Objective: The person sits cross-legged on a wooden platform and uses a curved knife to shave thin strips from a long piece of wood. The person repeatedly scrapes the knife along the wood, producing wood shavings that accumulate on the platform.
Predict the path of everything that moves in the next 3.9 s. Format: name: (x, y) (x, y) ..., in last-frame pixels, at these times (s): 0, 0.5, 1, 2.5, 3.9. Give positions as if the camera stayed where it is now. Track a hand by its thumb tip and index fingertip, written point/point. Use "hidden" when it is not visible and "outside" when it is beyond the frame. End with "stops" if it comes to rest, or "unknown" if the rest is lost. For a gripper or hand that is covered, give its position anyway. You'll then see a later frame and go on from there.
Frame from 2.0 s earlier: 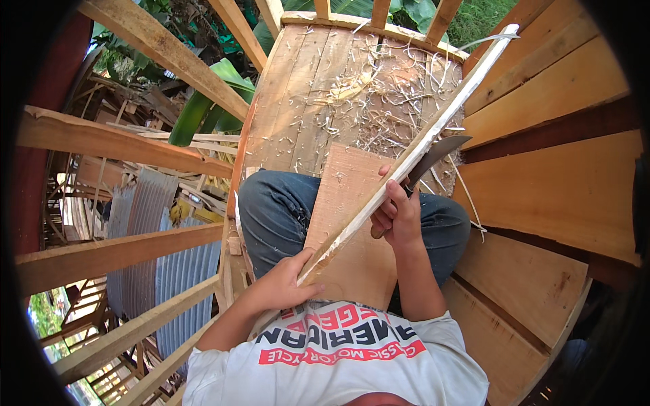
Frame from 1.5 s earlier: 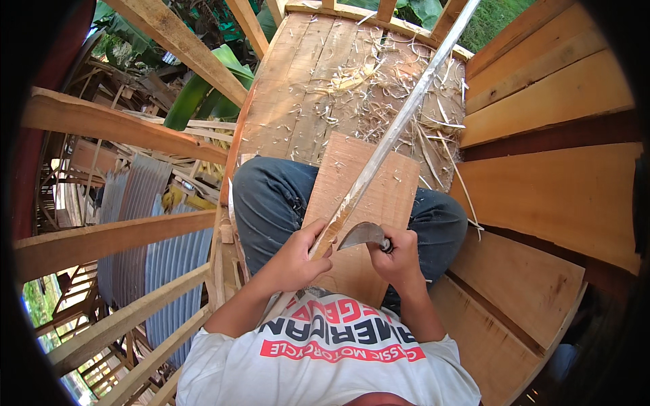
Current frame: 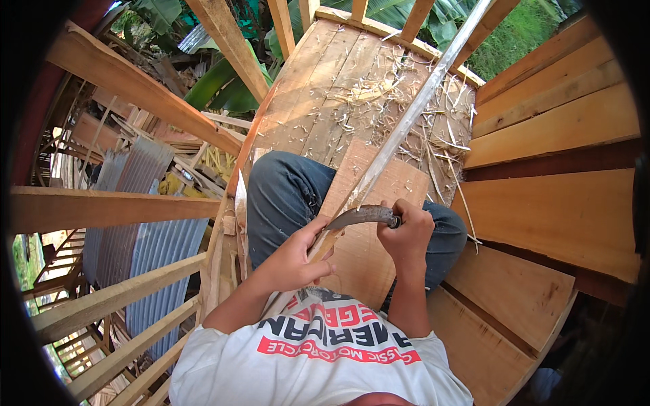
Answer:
long wooden stick: (374, 171) (333, 208) (329, 209) (337, 212) (340, 213)
curved knife: (372, 214) (343, 229) (347, 243) (336, 246) (366, 209)
left hand: (334, 269)/(345, 232) (305, 277)/(321, 255) (292, 295)/(299, 279) (305, 277)/(305, 267) (302, 281)/(302, 270)
right hand: (384, 205)/(394, 220) (359, 251)/(364, 248) (358, 262)/(363, 261) (341, 256)/(365, 262) (370, 221)/(394, 236)

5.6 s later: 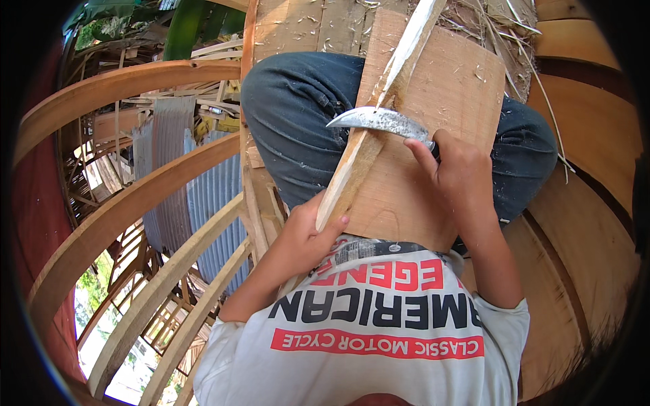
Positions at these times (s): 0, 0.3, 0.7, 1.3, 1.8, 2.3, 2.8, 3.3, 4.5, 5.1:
long wooden stick: (384, 105) (384, 115) (382, 104) (378, 101) (386, 116) (393, 105) (385, 112) (385, 107) (410, 82) (391, 73)
curved knife: (394, 123) (366, 163) (389, 122) (377, 141) (425, 121) (402, 149) (459, 104) (395, 174) (423, 137) (517, 82)
left hand: (346, 217)/(349, 203) (345, 217)/(346, 203) (346, 215)/(348, 199) (341, 214)/(343, 199) (344, 223)/(334, 194) (342, 223)/(327, 185) (333, 242)/(321, 200) (331, 238)/(309, 195) (349, 227)/(318, 174) (348, 219)/(312, 172)
right hand: (403, 148)/(439, 159) (392, 160)/(427, 166) (398, 148)/(437, 159) (401, 146)/(433, 152) (433, 159)/(443, 170) (418, 171)/(435, 176) (466, 131)/(484, 151) (402, 189)/(443, 194) (427, 156)/(469, 164) (520, 110)/(522, 139)

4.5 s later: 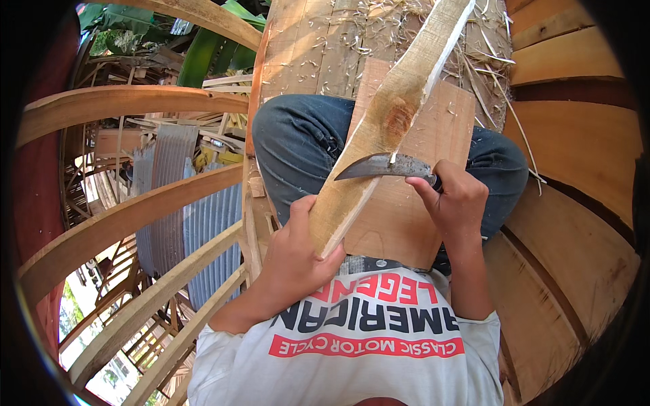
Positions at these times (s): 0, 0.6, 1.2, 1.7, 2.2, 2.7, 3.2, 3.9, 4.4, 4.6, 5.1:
long wooden stick: (388, 120) (373, 113) (435, 115) (420, 118) (408, 126) (404, 136) (405, 135) (399, 148) stops
curved knife: (400, 165) (480, 111) (474, 114) (475, 91) (463, 86) (420, 176) (377, 221) (389, 204) (405, 178) (409, 173) (414, 165)
left hand: (338, 241)/(313, 195) (337, 234)/(308, 194) (367, 243)/(357, 199) (309, 264)/(326, 204) (335, 270)/(339, 257) (327, 270)/(328, 254) (345, 261)/(345, 248) (344, 260)/(343, 256) (345, 257)/(344, 256) stops
right hand: (403, 181)/(440, 186) (483, 135)/(489, 161) (412, 148)/(415, 140) (421, 127)/(423, 115) (422, 112)/(422, 109) (415, 195)/(417, 210) (384, 235)/(411, 237) (392, 213)/(427, 217) (409, 189)/(439, 190) (409, 184)/(445, 188) (417, 178)/(443, 180)

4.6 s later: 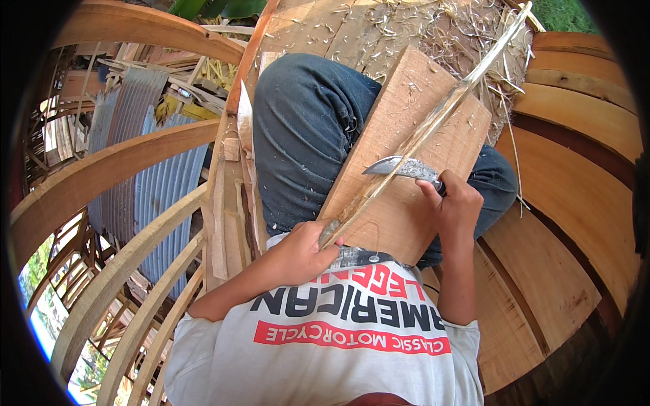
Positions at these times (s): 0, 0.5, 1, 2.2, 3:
long wooden stick: (414, 142) (416, 140) (411, 131) (399, 126) (402, 126)
curved knife: (414, 170) (420, 163) (399, 168) (399, 162) (400, 153)
left hand: (337, 245)/(334, 242) (340, 243)/(335, 240) (332, 245)/(327, 247) (323, 246)/(321, 243) (324, 245)/(320, 245)
right hand: (414, 181)/(444, 192) (422, 176)/(443, 184) (407, 209)/(413, 201) (403, 196)/(411, 185) (408, 192)/(404, 190)

